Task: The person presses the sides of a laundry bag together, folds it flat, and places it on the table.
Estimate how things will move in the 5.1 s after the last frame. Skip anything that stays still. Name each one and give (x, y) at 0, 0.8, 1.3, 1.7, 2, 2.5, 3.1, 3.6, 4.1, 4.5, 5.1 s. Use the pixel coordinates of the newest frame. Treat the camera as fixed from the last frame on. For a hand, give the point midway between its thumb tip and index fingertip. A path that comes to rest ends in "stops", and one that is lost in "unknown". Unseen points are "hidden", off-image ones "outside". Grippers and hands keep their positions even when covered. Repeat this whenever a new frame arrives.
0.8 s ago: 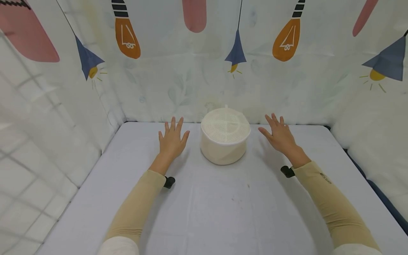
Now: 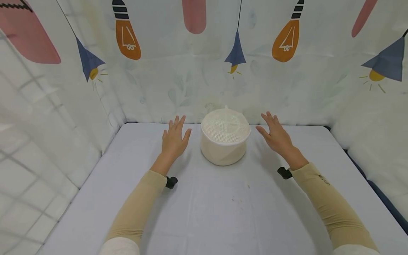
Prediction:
right hand: (254, 120) (250, 121) (247, 120) (246, 120) (245, 121) (245, 121) (244, 124) (242, 124) stops

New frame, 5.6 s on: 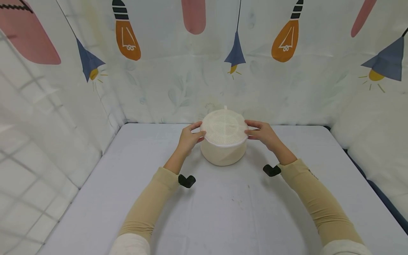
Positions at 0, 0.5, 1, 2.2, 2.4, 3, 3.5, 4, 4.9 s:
left hand: (198, 127) (197, 127) (198, 128) (197, 130) (197, 131) (197, 131) (197, 133) stops
right hand: (240, 126) (239, 127) (239, 128) (238, 130) (238, 130) (237, 131) (237, 132) (236, 133) (235, 135)

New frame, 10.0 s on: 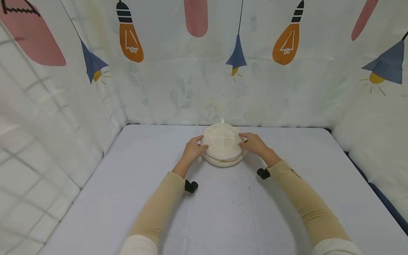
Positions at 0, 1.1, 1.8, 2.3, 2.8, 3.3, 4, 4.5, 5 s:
left hand: (199, 141) (205, 138) (210, 141) (211, 144) unknown
right hand: (234, 139) (229, 136) (224, 139) unknown

